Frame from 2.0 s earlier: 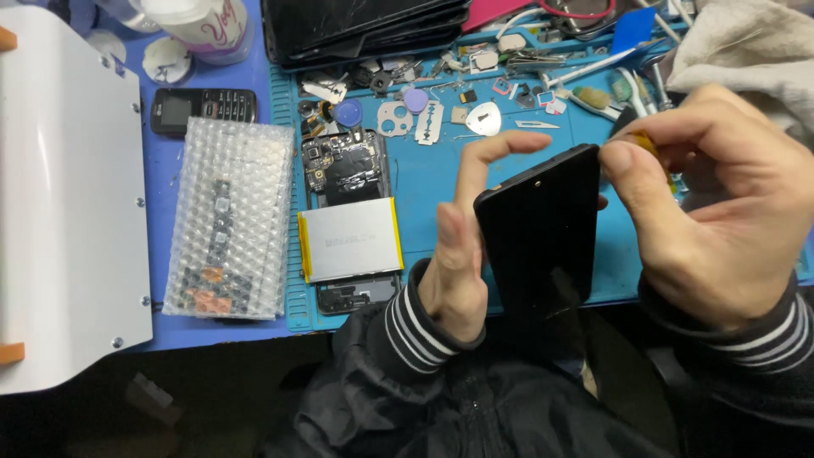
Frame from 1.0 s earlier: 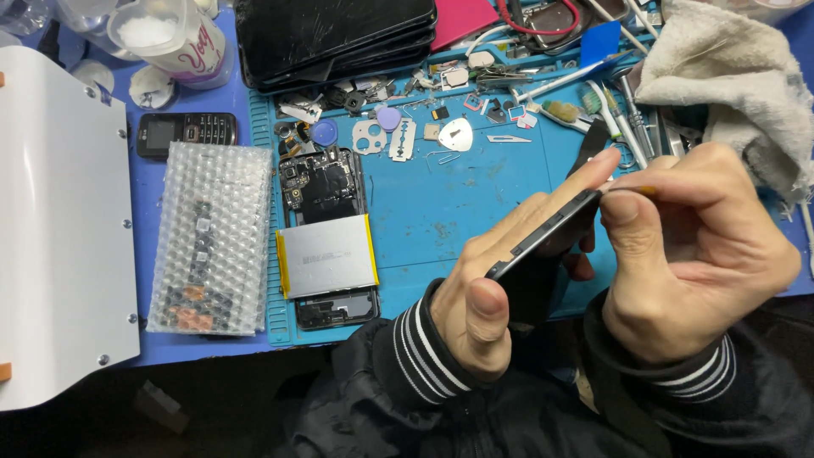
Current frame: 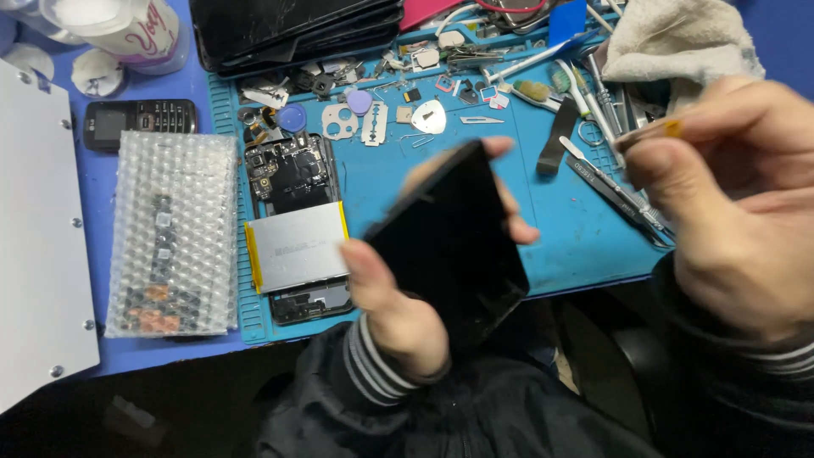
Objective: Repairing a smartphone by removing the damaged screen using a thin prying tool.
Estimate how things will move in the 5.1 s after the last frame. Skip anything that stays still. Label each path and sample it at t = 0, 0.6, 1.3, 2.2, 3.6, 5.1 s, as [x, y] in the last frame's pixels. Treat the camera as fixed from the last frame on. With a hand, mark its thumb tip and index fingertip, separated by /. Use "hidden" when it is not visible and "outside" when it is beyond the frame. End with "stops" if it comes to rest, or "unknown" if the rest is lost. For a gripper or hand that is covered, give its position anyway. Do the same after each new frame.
black smartphone with cracked screen: [448, 248] [436, 321] [474, 372] [470, 356] [464, 366] [473, 366]
thin prying blade with yellow tape: [654, 132] [570, 209] [543, 274] [526, 293] [502, 301] hidden
left hand: [341, 246]/[485, 146] [361, 265]/[466, 236] [414, 326]/[519, 335] [426, 344]/[506, 332] [413, 335]/[499, 335] [418, 321]/[504, 332]
right hand: [637, 149]/[674, 134] [561, 229]/[572, 199] [542, 289]/[546, 274] [519, 299]/[524, 294] [512, 283]/[503, 290] unknown

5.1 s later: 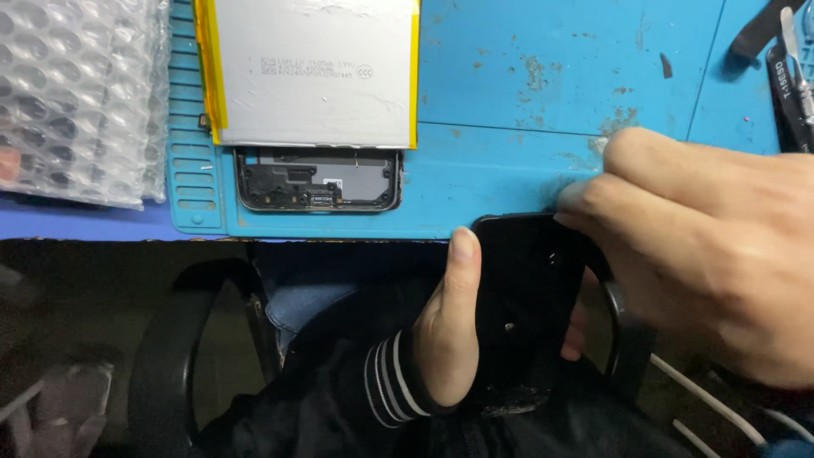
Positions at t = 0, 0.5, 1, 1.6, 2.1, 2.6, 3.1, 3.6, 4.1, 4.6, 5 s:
thin prying blade with yellow tape: hidden hidden hidden [584, 207] [594, 206] [605, 205] [600, 208] [588, 213] [575, 203] [596, 213] [578, 217]
left hand: [451, 227]/[578, 272] [455, 229]/[584, 277] [457, 228]/[584, 280] [446, 223]/[581, 282] [445, 222]/[582, 279] [439, 223]/[580, 283] [444, 225]/[576, 284] [444, 232]/[574, 281] [433, 227]/[568, 278] [437, 231]/[573, 286] [444, 234]/[569, 279]

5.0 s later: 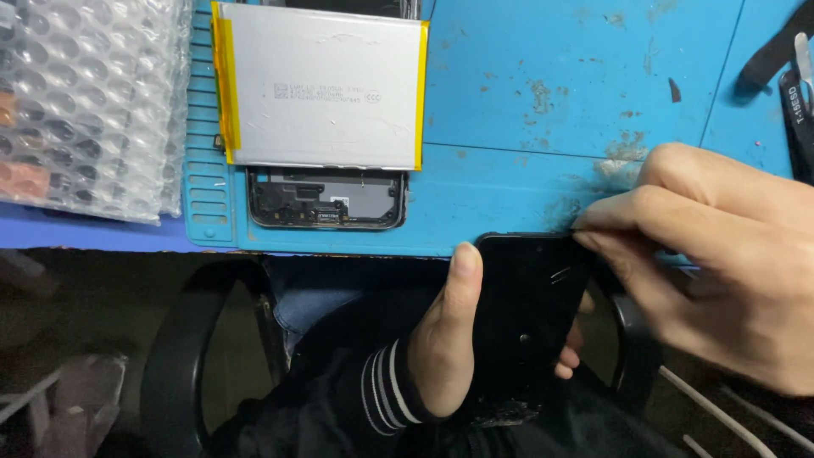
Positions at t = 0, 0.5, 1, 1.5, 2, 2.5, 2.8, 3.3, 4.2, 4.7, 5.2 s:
thin prying blade with yellow tape: [581, 230] [571, 224] [575, 230] [612, 241] [606, 231] [581, 236] hidden hidden hidden hidden hidden
left hand: [453, 243]/[573, 291] [447, 239]/[575, 295] [450, 238]/[578, 298] [454, 241]/[576, 303] [456, 243]/[577, 301] [459, 245]/[575, 300] [458, 244]/[576, 303] [453, 238]/[579, 307] [447, 240]/[582, 316] stops
right hand: [596, 233]/[590, 234] [590, 231]/[579, 220] [599, 233]/[597, 230] [624, 252]/[613, 244] [621, 244]/[613, 237] [600, 241]/[590, 240] [600, 252]/[585, 244] [612, 244]/[594, 228] [622, 245]/[628, 246] [611, 244]/[612, 241] [592, 247]/[593, 240]

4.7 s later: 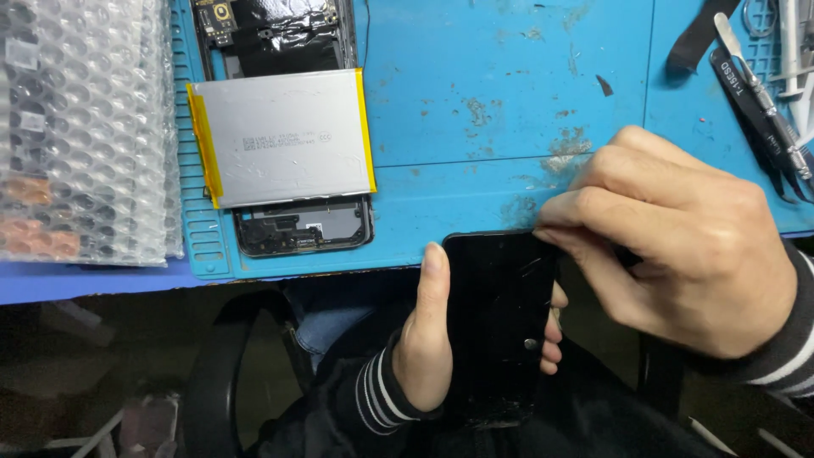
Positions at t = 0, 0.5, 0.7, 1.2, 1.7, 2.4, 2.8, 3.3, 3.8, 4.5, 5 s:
thin prying blade with yellow tape: hidden hidden hidden hidden hidden [550, 226] [534, 232] [551, 232] [539, 233] [537, 229] [524, 233]
right hand: [553, 227]/[549, 225] [540, 232]/[534, 226] [543, 228]/[541, 222] [559, 230]/[557, 225] [541, 238]/[542, 236] [559, 238]/[557, 236] [536, 243]/[538, 238] [562, 242]/[557, 237] [541, 245]/[544, 241] [550, 239]/[549, 235] [525, 245]/[528, 242]

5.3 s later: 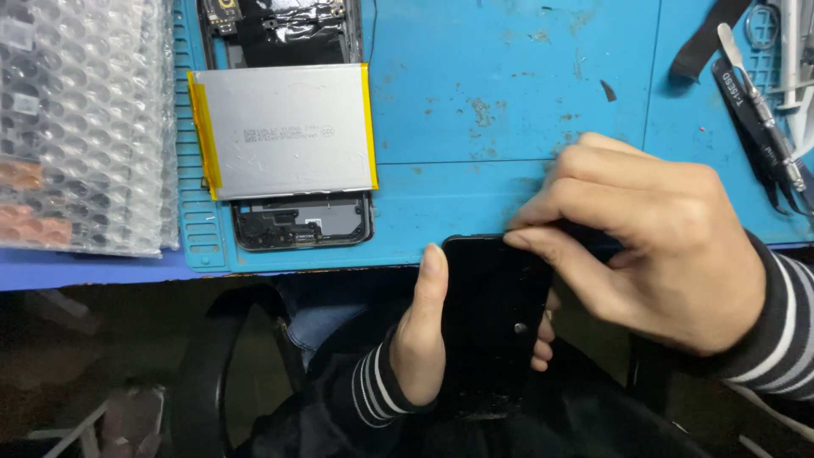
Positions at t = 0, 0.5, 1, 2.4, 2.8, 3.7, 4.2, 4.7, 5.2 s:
thin prying blade with yellow tape: [515, 230] [553, 235] [706, 172] [572, 243] [570, 233] [562, 240] stops
left hand: [421, 245]/[545, 302] [425, 245]/[546, 301] [428, 248]/[551, 296] [446, 244]/[553, 301] [451, 251]/[549, 304] [449, 250]/[550, 305] [448, 250]/[549, 303] [445, 247]/[548, 303] [438, 251]/[544, 300]
right hand: [529, 241]/[532, 239] [566, 250]/[563, 244] [673, 194]/[659, 169] [584, 242]/[554, 221] [587, 241]/[562, 222] [576, 251]/[569, 239] [573, 253]/[569, 242] [571, 251]/[565, 247] [568, 259]/[562, 255]

